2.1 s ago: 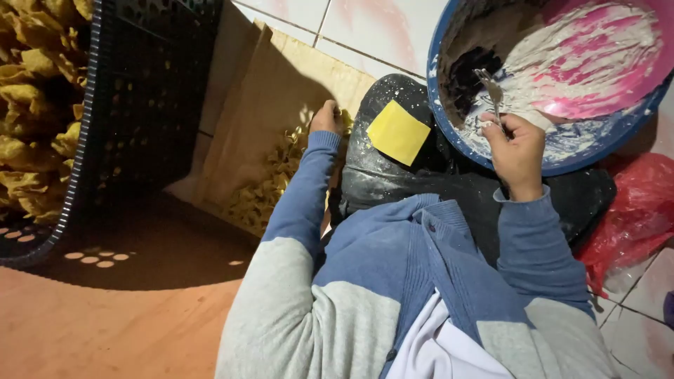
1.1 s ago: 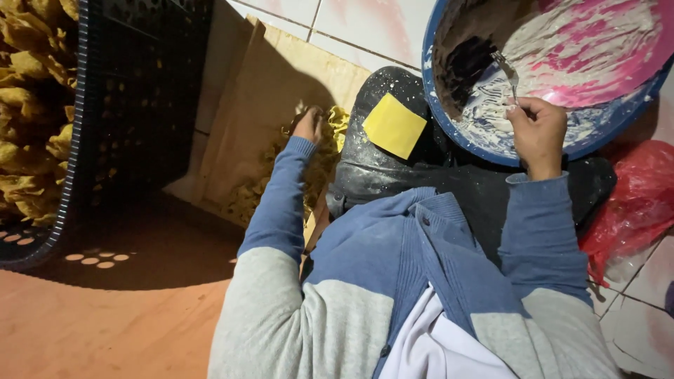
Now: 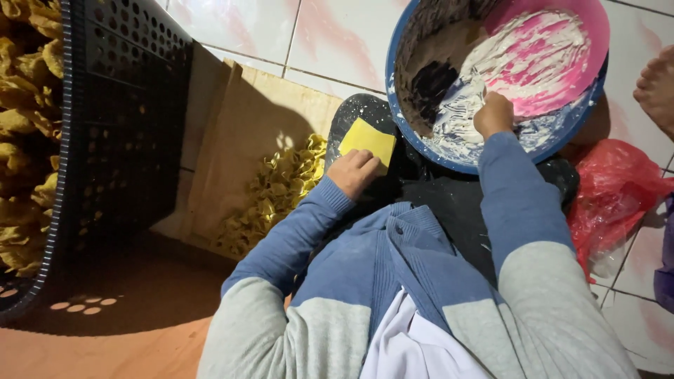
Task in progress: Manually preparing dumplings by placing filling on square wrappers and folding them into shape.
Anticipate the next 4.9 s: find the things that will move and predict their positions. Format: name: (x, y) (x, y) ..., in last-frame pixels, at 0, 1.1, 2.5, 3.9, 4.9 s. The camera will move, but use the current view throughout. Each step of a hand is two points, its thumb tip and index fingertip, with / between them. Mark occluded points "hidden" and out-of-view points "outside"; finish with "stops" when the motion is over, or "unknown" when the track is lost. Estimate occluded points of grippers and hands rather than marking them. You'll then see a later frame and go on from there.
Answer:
metal fork: (483, 91) (445, 90) (429, 137) (425, 154) (447, 132)
yellow dumpling wrapper: (368, 143) (358, 125) (372, 119) (408, 157) (415, 156)
left hand: (382, 166)/(378, 161) (335, 122)/(342, 123) (347, 106)/(361, 102) (406, 152)/(406, 139) (410, 154)/(407, 144)
right hand: (484, 113)/(484, 103) (461, 111)/(455, 104) (441, 145)/(439, 137) (413, 150)/(413, 155) (425, 148)/(425, 151)

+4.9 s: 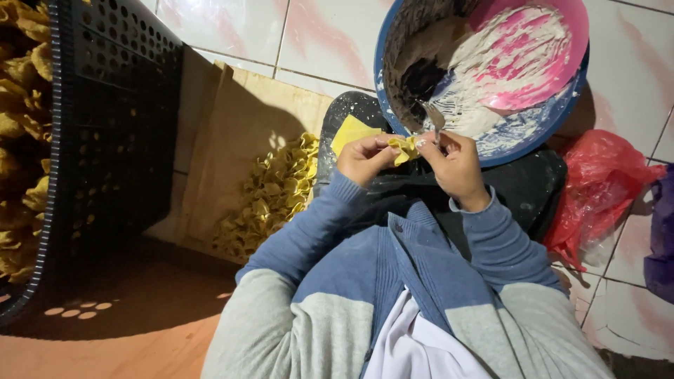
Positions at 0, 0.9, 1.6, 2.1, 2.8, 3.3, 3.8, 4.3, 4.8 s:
metal fork: (437, 124) (407, 123) (488, 114) (493, 111) (494, 108) (476, 102) (415, 119) (411, 127) (429, 131)
yellow dumpling wrapper: (405, 148) (363, 139) hidden hidden hidden hidden hidden hidden hidden
yellow dumpling wrapper: hidden hidden (366, 148) (365, 143) (357, 141) (363, 139) (385, 121) stops
left hand: (401, 148)/(398, 138) (364, 142)/(358, 134) (290, 133)/(284, 126) (380, 164)/(374, 159) (338, 137)/(342, 137) (357, 133)/(358, 130) (369, 108)/(378, 112) (356, 113)/(372, 109) (355, 105)/(376, 100)
right hand: (415, 141)/(416, 144) (408, 142)/(405, 135) (503, 130)/(499, 127) (490, 121)/(512, 118) (499, 115)/(511, 115) (486, 106)/(483, 100) (437, 136)/(431, 126) (430, 139)/(427, 134) (426, 139)/(434, 129)

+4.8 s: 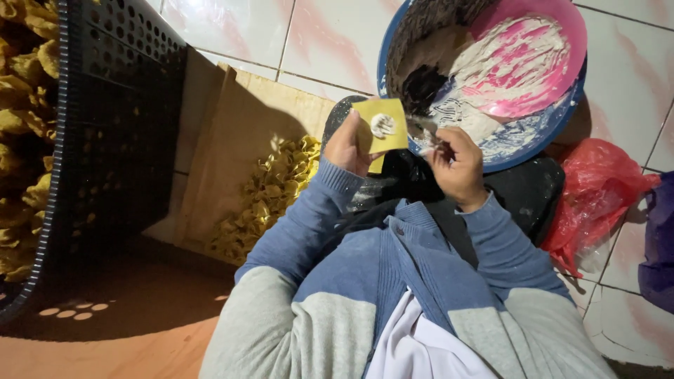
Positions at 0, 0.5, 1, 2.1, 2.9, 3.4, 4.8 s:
metal fork: (429, 137) (408, 143) (449, 129) (445, 127) (419, 135) (409, 132) (491, 115)
yellow dumpling wrapper: (381, 125) (395, 152) (402, 140) (405, 149) (408, 149) (369, 143) hidden
left hand: (357, 109)/(377, 105) (408, 141)/(404, 139) (380, 127)/(402, 127) (397, 148)/(400, 137) (401, 155)/(406, 137) (367, 148)/(370, 136) (379, 166)/(374, 164)
right hand: (426, 145)/(434, 135) (412, 140)/(412, 140) (417, 138)/(420, 134) (425, 143)/(423, 136) (417, 149)/(417, 148) (406, 146)/(405, 141) (504, 134)/(505, 136)

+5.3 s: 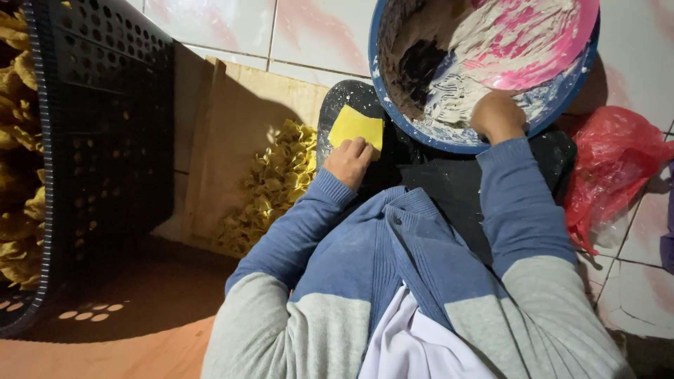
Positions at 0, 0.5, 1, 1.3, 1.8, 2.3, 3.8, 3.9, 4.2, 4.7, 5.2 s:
metal fork: (473, 103) (483, 110) (473, 103) (472, 95) (466, 96) (444, 90) (395, 126) (396, 125) (395, 127) (462, 111) (455, 115)
yellow dumpling wrapper: (357, 128) (359, 125) (343, 124) (347, 124) (346, 124) (349, 125) (371, 118) (371, 119) (367, 121) (341, 115) (347, 122)
left hand: (375, 152)/(370, 150) (358, 135)/(357, 136) (328, 115)/(334, 103) (336, 119)/(337, 110) (335, 123)/(335, 115) (339, 122)/(340, 119) (349, 113)/(361, 108) (348, 125)/(358, 121) (344, 121)/(354, 119) (311, 118)/(322, 111) (323, 118)/(334, 119)
right hand: (483, 118)/(512, 102) (493, 113)/(501, 108) (482, 117)/(513, 100) (480, 107)/(478, 101) (475, 108)/(480, 105) (457, 104)/(448, 95) (417, 134)/(410, 128) (418, 135)/(411, 129) (420, 133)/(413, 130) (474, 116)/(466, 112) (462, 122)/(470, 120)

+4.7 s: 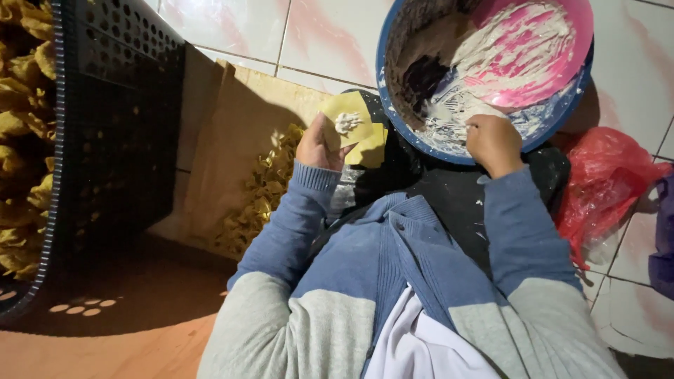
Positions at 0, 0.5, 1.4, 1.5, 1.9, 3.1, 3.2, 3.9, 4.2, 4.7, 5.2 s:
metal fork: (463, 124) (456, 128) (427, 121) (404, 130) (407, 126) (409, 135) (409, 129) (411, 134) (415, 141) (440, 132) (421, 151)
yellow dumpling wrapper: (347, 121) (351, 128) (365, 134) (374, 137) (374, 138) (392, 137) (390, 140) (395, 145) (398, 145) (397, 141) (401, 151)
left hand: (317, 122)/(328, 116) (328, 124)/(339, 125) (348, 119)/(353, 128) (360, 119)/(367, 131) (366, 119)/(364, 126) (376, 129)/(379, 140) (384, 125)/(387, 138) (391, 135)/(401, 141) (391, 144)/(397, 153) (385, 147)/(387, 136) (399, 152)/(394, 142)
right hand: (475, 129)/(467, 125) (463, 134)/(470, 133) (450, 131)/(442, 120) (438, 141)/(429, 131) (436, 135)/(430, 128) (408, 135)/(408, 138) (406, 132)/(409, 133) (411, 136)/(411, 136) (407, 138)/(410, 138) (411, 140)/(417, 137) (398, 152)/(409, 155)

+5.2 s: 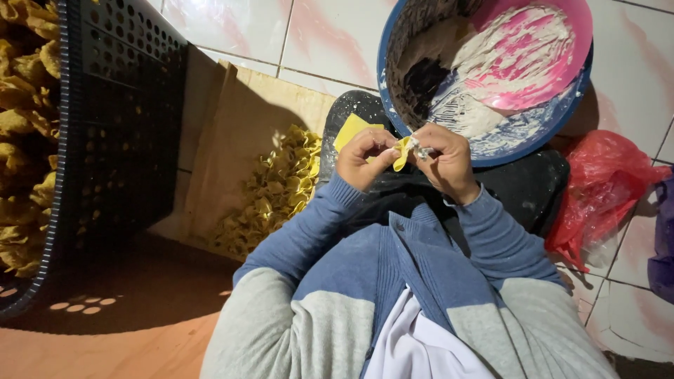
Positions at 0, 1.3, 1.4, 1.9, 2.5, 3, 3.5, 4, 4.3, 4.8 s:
metal fork: (422, 151) (414, 119) (409, 127) (400, 143) (419, 122) (419, 123) (428, 117) (468, 102) (476, 95) (470, 74)
yellow dumpling wrapper: (402, 151) (398, 149) (399, 148) (396, 144) (399, 150) (392, 162) (320, 142) hidden hidden hidden
left hand: (400, 151)/(395, 142) (394, 147)/(389, 141) (394, 147)/(390, 141) (396, 152)/(393, 146) (398, 156)/(394, 135) (395, 166)/(400, 156) (328, 142)/(326, 137) (268, 151)/(269, 149) (344, 153)/(348, 147) (372, 158)/(372, 153)
right hand: (400, 151)/(411, 154) (407, 153)/(406, 144) (398, 164)/(406, 139) (409, 146)/(406, 143) (408, 146)/(408, 135) (399, 150)/(398, 144) (414, 138)/(411, 132) (478, 118)/(474, 109) (488, 114)/(481, 105) (480, 91)/(477, 87)

